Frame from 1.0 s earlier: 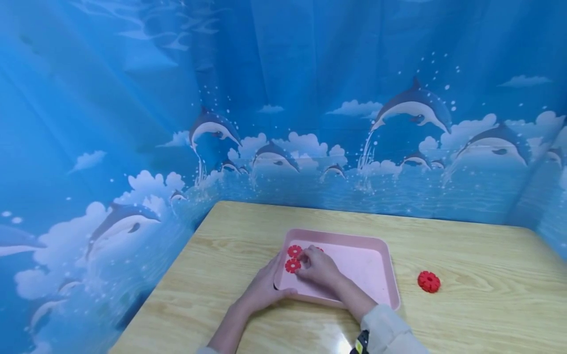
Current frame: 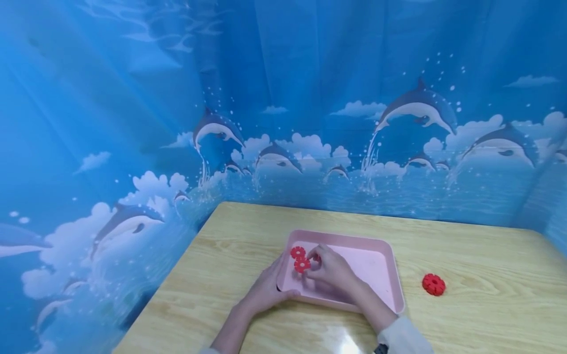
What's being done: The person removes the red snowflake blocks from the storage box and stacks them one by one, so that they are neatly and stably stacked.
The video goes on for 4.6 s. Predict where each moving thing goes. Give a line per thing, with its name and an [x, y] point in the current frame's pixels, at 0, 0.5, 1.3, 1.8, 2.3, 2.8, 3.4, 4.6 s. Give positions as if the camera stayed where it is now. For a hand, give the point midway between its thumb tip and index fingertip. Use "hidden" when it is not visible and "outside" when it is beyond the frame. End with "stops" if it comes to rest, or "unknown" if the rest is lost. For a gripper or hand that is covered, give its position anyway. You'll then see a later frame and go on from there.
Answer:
red snowflake block: [302, 265] [320, 268] [354, 269] [380, 269] [411, 268] [433, 271] [437, 277] [435, 282]
right hand: [306, 267] [325, 271] [360, 274] [387, 273] [418, 272] [437, 275] [443, 284] [441, 286]

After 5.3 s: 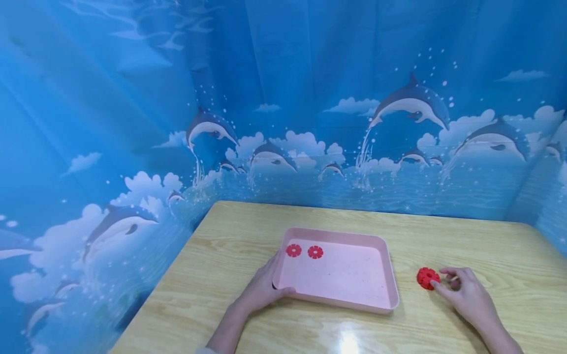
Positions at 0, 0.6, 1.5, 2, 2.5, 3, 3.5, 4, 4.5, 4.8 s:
right hand: [436, 278] [394, 260] [319, 250] [317, 250] [316, 254] stops

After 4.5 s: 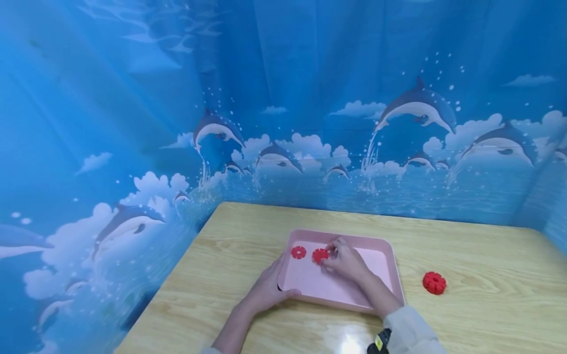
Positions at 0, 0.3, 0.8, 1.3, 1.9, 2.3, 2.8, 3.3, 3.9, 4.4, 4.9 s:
red snowflake block: [321, 256] [320, 253] [336, 256] [356, 259] [395, 262] [418, 265] [434, 270] [438, 275] [435, 279] stops
right hand: [323, 257] [324, 257] [340, 259] [362, 263] [400, 265] [423, 269] [440, 275] [443, 280] [442, 283] [442, 283] [441, 275]

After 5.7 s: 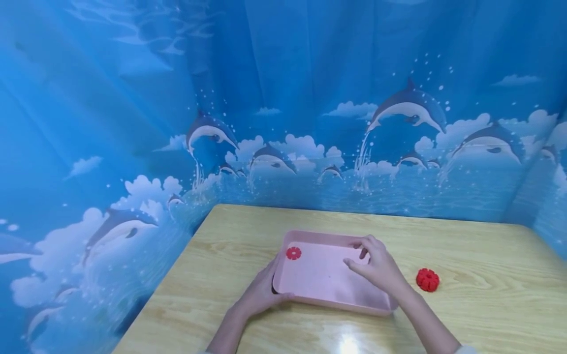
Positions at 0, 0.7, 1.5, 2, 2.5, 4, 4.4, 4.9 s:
red snowflake block: [293, 253] [293, 253] [293, 253] [294, 254] [294, 255] [301, 249] [315, 255] [335, 261]
right hand: [346, 254] [295, 250] [296, 256] [295, 256] [296, 256] [304, 252] [318, 258] [338, 265]

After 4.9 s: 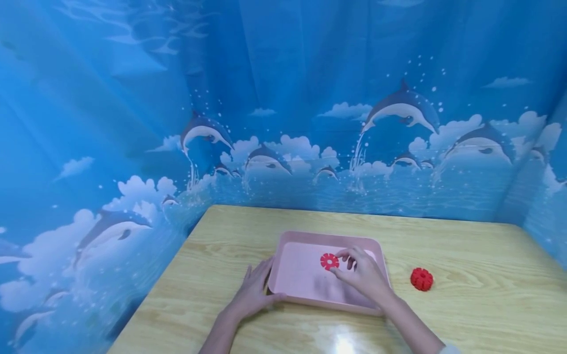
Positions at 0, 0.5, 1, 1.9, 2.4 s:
red snowflake block: [330, 262] [356, 263] [391, 262] [423, 270] [424, 274]
right hand: [333, 265] [360, 267] [397, 267] [428, 273] [429, 276]

